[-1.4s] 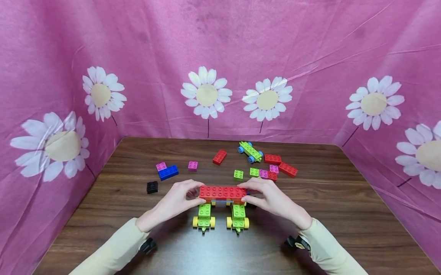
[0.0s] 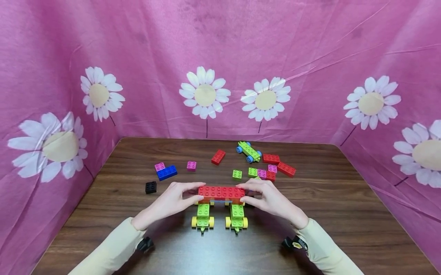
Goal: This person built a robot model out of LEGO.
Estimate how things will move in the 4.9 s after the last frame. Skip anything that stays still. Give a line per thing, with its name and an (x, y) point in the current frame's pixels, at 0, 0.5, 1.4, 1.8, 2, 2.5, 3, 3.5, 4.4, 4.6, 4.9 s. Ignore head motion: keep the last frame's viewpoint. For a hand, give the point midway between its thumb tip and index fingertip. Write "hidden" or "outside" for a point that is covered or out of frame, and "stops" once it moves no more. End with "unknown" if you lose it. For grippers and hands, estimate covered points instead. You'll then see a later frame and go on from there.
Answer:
LEGO robot model with red top and green wheeled bases: (220, 205) (220, 204) (221, 204) (221, 204) (221, 204) (221, 205) (222, 211) (230, 214) stops
black square brick: (151, 187) (151, 187) (151, 187) (151, 187) (151, 187) (151, 187) (151, 187) (151, 187) (179, 185) (195, 188) (207, 197)
left hand: (207, 193) (207, 193) (208, 193) (210, 194) (213, 195) (215, 195) (216, 202) (170, 183) (181, 188) (197, 192) (212, 201)
right hand: (242, 197) (242, 196) (242, 195) (241, 196) (241, 196) (240, 196) (243, 203) (251, 207) stops

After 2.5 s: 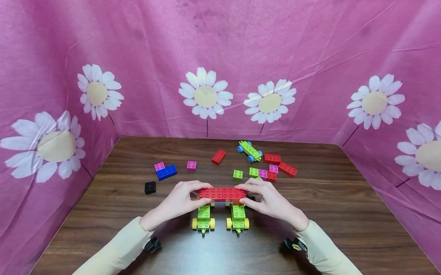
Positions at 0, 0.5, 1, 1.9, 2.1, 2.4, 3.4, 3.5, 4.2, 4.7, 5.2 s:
LEGO robot model with red top and green wheeled bases: (222, 206) (223, 213) (231, 216) stops
black square brick: (150, 187) (150, 187) (150, 187) (179, 186) (195, 190) (207, 200) (212, 201) stops
left hand: (216, 197) (216, 204) (170, 184) (181, 189) (198, 194) (213, 203) (217, 203) stops
right hand: (241, 198) (244, 204) (252, 209) stops

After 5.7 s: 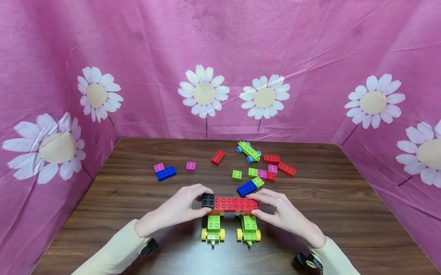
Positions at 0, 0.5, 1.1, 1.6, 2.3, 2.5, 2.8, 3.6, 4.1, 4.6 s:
right hand: (253, 208) (265, 198) (257, 203) (263, 198) (254, 206) stops

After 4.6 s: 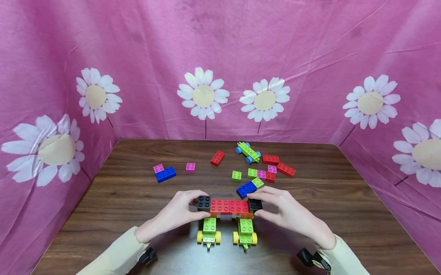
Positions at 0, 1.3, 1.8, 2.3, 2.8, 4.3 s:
lime green square brick: (252, 173) (252, 173) (251, 174) (251, 173) (250, 171) (228, 205)
right hand: (256, 208) (264, 184) (255, 173) (254, 173) (252, 172) (228, 211)

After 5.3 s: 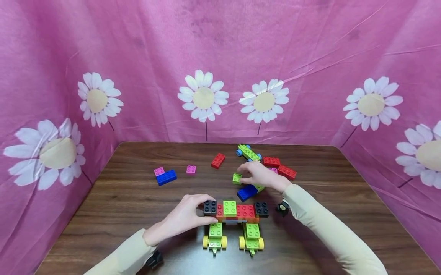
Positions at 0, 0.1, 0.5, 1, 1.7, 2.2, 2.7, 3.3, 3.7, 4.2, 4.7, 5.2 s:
lime green square brick: (237, 178) (237, 178) (238, 178) (244, 192) (243, 208) (242, 209) (242, 208) (243, 208) (243, 209) (245, 211) stops
left hand: (221, 216) (222, 216) (222, 216) (222, 216) (222, 216) (221, 216) (221, 216) (222, 216) (222, 216) (223, 218) (219, 215) (165, 181)
right hand: (242, 179) (241, 180) (243, 179) (249, 195) (246, 213) (244, 214) (245, 213) (245, 215) stops

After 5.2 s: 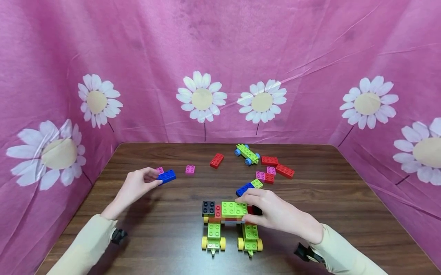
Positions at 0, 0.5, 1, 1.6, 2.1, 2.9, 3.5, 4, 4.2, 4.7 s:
blue rectangular brick: (166, 176) (167, 176) (169, 176) (195, 174) (231, 200) (235, 204) stops
left hand: (163, 181) (161, 180) (164, 181) (189, 179) (225, 203) (229, 208) stops

